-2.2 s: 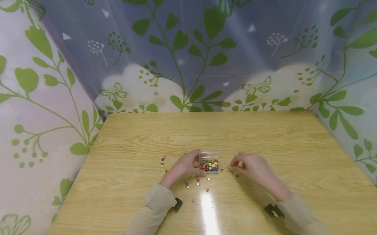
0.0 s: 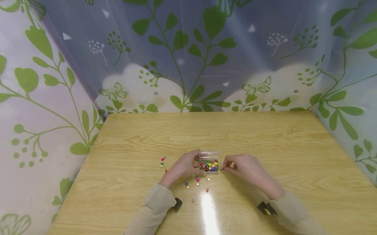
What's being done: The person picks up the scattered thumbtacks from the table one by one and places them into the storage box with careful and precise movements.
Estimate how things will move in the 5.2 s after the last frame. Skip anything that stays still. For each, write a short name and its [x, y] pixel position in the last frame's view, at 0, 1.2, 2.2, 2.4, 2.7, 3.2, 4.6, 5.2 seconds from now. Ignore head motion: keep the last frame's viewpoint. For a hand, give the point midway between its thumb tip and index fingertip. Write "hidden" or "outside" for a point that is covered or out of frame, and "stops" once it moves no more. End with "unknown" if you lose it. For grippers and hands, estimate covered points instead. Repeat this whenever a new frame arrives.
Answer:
dark metal thumbtack: [224, 168] [221, 161] hidden hidden hidden hidden hidden hidden
gold thumbtack: [232, 171] [232, 171] [231, 171] [232, 170] [233, 169] [227, 163] hidden hidden
right hand: [224, 166] [221, 160] [230, 168] [231, 167] [232, 165] [226, 160] [225, 163] [226, 165]

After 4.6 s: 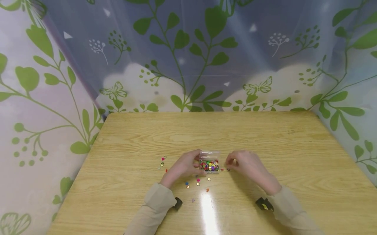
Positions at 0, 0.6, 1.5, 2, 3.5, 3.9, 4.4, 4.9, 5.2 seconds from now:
gold thumbtack: [228, 168] [227, 167] [222, 162] [217, 163] hidden hidden hidden hidden hidden
red thumbtack: [222, 170] [222, 170] [222, 170] [222, 170] [226, 168] [224, 164] [216, 164] hidden hidden
right hand: [225, 163] [227, 165] [221, 161] [216, 162] [224, 166] [224, 163] [216, 163] [222, 150] [216, 155]

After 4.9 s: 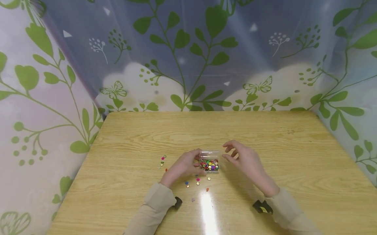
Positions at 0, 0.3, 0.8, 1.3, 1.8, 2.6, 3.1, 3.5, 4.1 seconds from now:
silvery thumbtack: [165, 156] [165, 156] [165, 156] [165, 156] [165, 156] [165, 156] [165, 156] [164, 156] [182, 158]
left hand: [205, 162] [206, 162] [206, 163] [206, 163] [205, 162] [168, 150] [166, 153] [166, 151] [182, 155]
right hand: [222, 150] [216, 155] [211, 160] stops

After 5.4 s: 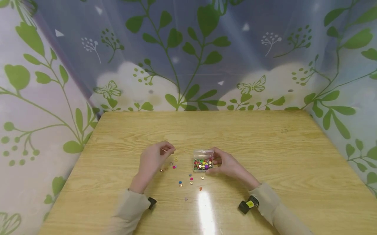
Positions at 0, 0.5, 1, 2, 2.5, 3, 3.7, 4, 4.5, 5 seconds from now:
pink thumbtack: [157, 158] [157, 158] [158, 160] [181, 161] [197, 160] hidden hidden hidden hidden hidden
left hand: [175, 149] [157, 153] [159, 157] [181, 159] [197, 159] [195, 158] [160, 152] [157, 157] [158, 157] [164, 155]

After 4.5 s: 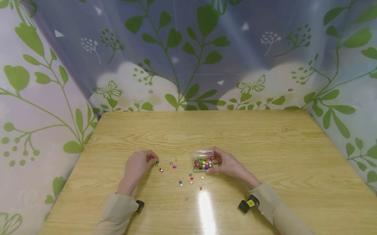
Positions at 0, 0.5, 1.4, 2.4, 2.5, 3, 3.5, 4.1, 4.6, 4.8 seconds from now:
green thumbtack: [157, 161] [157, 161] [157, 161] hidden hidden [157, 162] [158, 158] [172, 158] [191, 160] [197, 159]
left hand: [159, 157] [164, 155] [195, 159] [171, 151] [169, 152] [159, 158] [160, 156] [173, 155] [191, 158] [197, 158]

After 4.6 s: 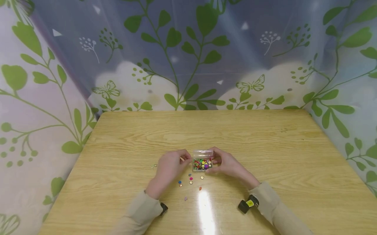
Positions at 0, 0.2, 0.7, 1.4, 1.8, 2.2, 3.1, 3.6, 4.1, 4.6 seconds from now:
left hand: [191, 158] [196, 158] [195, 156] [160, 154] [154, 163] [152, 161] [184, 160] [198, 159] [180, 153] [158, 159]

